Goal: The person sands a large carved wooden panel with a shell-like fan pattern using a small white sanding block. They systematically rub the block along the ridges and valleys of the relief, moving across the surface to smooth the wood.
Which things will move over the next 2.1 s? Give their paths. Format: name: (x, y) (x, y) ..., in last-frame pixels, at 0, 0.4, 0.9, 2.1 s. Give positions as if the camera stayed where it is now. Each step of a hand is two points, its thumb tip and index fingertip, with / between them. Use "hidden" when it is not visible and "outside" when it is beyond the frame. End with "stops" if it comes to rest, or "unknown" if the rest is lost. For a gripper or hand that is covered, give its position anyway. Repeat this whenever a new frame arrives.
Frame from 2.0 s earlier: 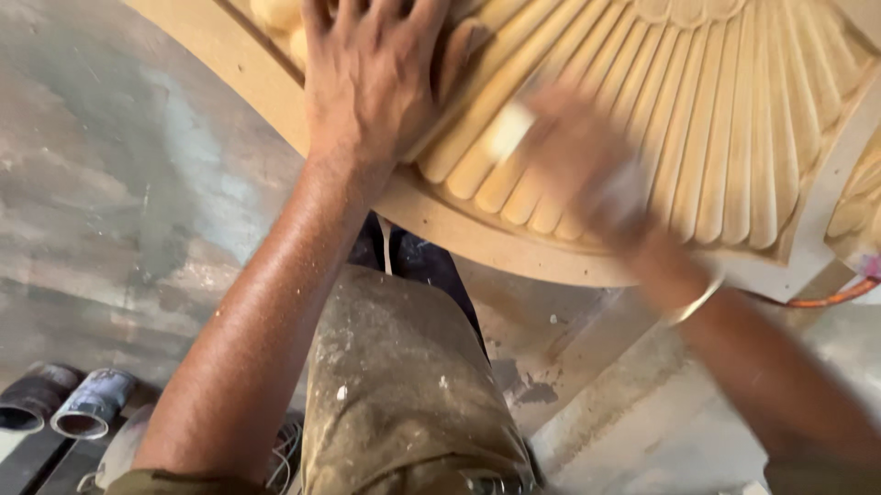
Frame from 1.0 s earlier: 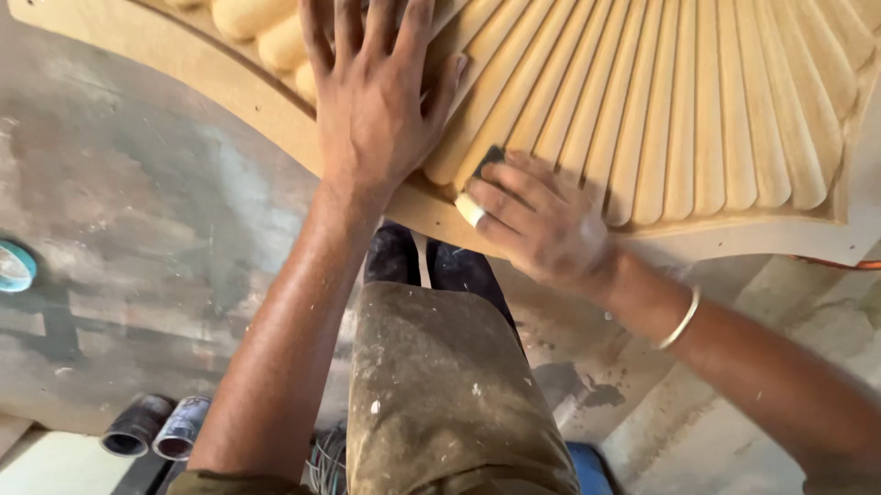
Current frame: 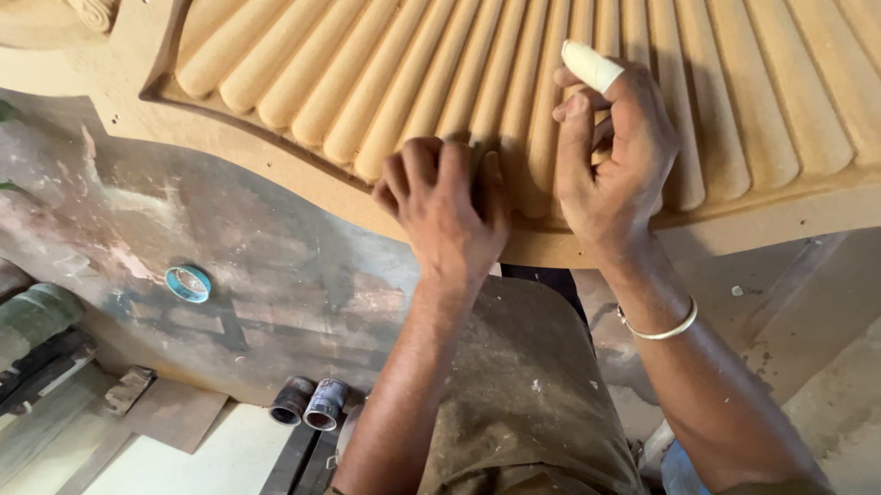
small dark folded sandpaper: (478, 154) hidden hidden (534, 102)
left hand: (487, 177)/(465, 167) (519, 99)/(502, 84) (527, 60)/(517, 55) (462, 137)/(461, 126)
right hand: (583, 105)/(581, 75) (605, 105)/(606, 75) (607, 99)/(601, 73) (609, 77)/(607, 59)

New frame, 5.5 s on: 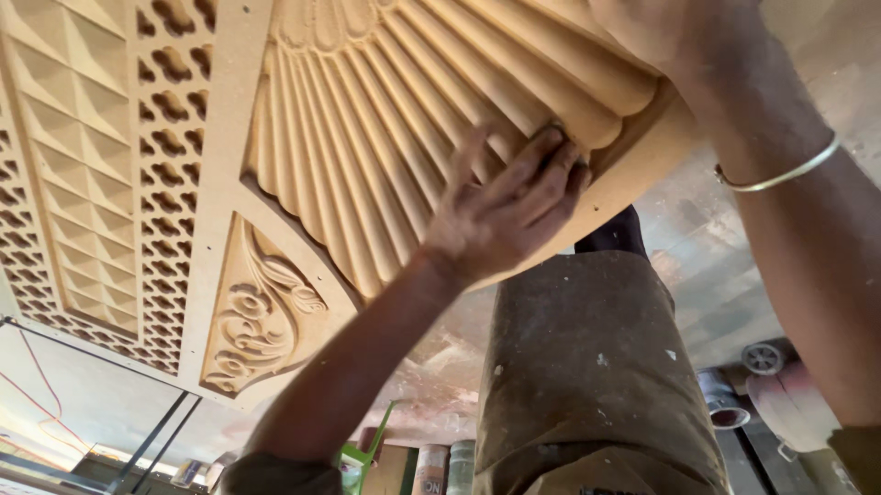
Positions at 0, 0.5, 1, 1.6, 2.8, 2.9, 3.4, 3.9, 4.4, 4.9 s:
small dark folded sandpaper: (557, 138) (435, 46) (493, 67) (573, 97) outside outside (529, 108) (599, 204) (535, 129) (443, 22)
left hand: (535, 169)/(555, 140) (469, 87)/(500, 52) (530, 128)/(528, 56) (562, 147)/(544, 121) (453, 116)/(396, 39) (452, 114)/(398, 41) (446, 109)/(400, 34) (469, 118)/(404, 65) (492, 195)/(442, 181) (453, 155)/(383, 152)

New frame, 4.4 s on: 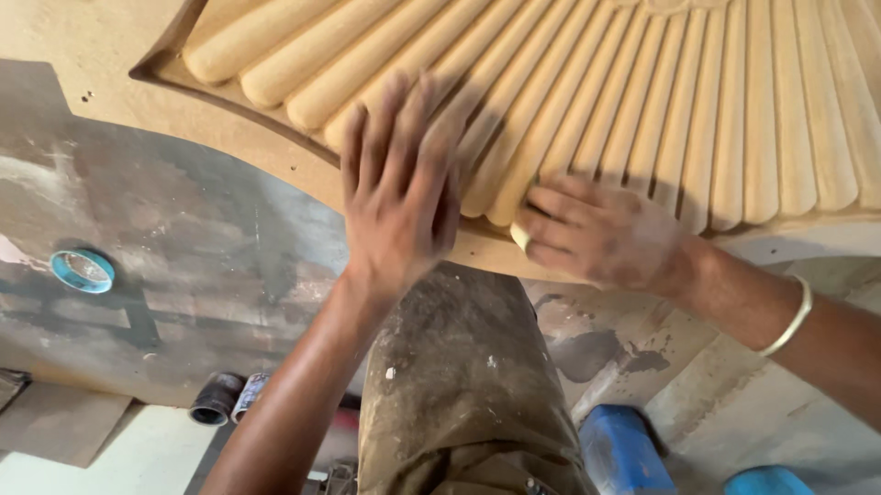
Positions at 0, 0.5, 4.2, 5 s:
small dark folded sandpaper: (531, 174) (605, 72) hidden hidden
left hand: (441, 169)/(440, 118) (475, 118)/(447, 42) (526, 152)/(516, 131) (521, 136)/(510, 120)
right hand: (543, 197)/(521, 208) (569, 130)/(568, 115) unknown

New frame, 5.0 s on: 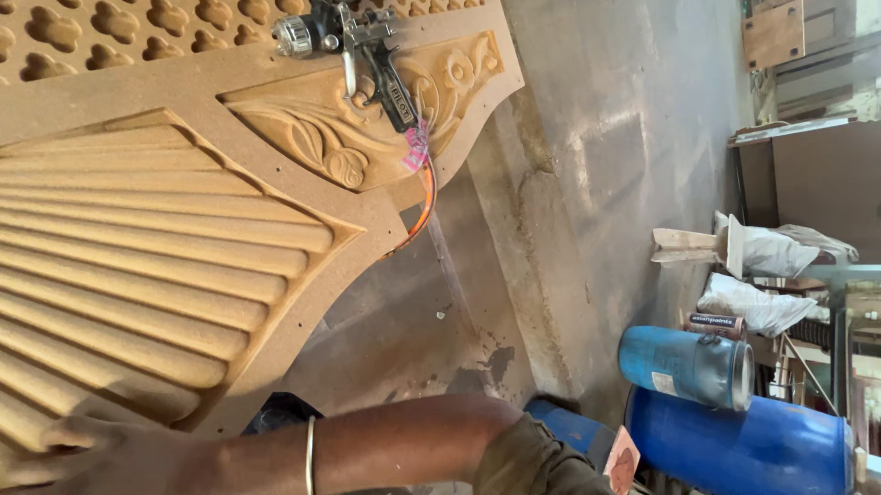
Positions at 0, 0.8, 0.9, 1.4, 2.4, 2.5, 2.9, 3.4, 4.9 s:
small dark folded sandpaper: hidden hidden hidden (131, 442) (58, 447) (57, 443) (54, 427) hidden hidden
left hand: (136, 392)/(116, 385) outside outside outside outside outside outside outside outside
right hand: outside (52, 493)/outside outside (138, 399)/(120, 415) (61, 451)/(48, 457) (70, 473)/(64, 490) (52, 429)/(46, 438) (126, 326)/(127, 320) (22, 435)/outside

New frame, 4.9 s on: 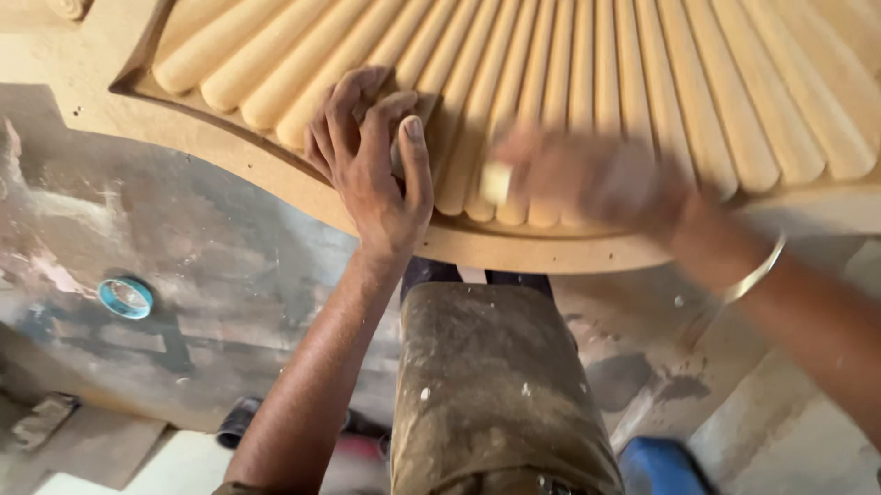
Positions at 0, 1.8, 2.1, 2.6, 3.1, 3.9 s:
small dark folded sandpaper: hidden (585, 28) outside (604, 71) (590, 159) (623, 137)
left hand: (405, 127)/(405, 105) (544, 130)/(558, 134) (584, 118)/(596, 121) (564, 96)/(600, 97) (570, 178)/(600, 187) (540, 76)/(573, 10)
right hand: (517, 151)/(499, 147) (699, 117)/(702, 111) (692, 113)/(686, 138) (726, 119)/(746, 94) (744, 116)/(760, 91) (607, 107)/(640, 99)

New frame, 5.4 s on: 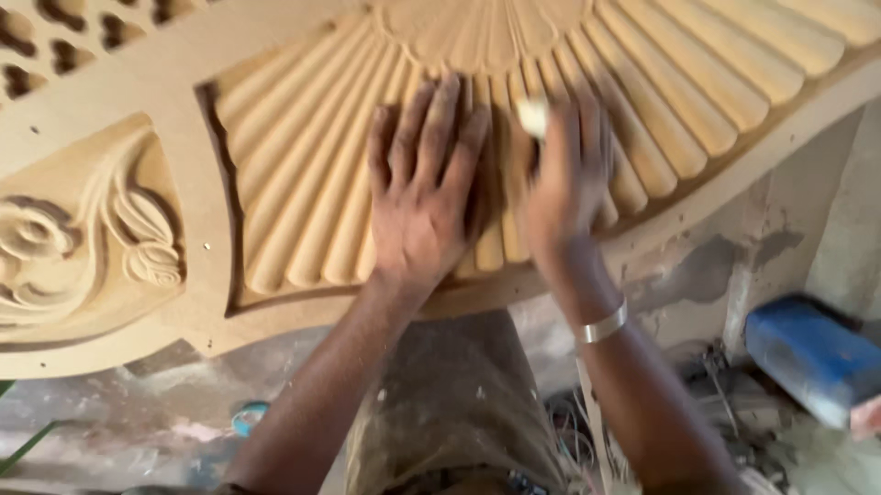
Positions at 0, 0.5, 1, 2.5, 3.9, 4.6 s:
small dark folded sandpaper: hidden (585, 151) (560, 89) hidden (556, 210) hidden
left hand: (479, 169)/(470, 110) (471, 164)/(474, 113) (483, 163)/(473, 95) (470, 154)/(469, 107) (469, 150)/(469, 103) (428, 197)/(383, 163)
right hand: (504, 87)/(530, 80) (568, 160)/(586, 147) (540, 92)/(554, 82) (565, 153)/(574, 141) (560, 195)/(550, 180) (512, 203)/(505, 202)

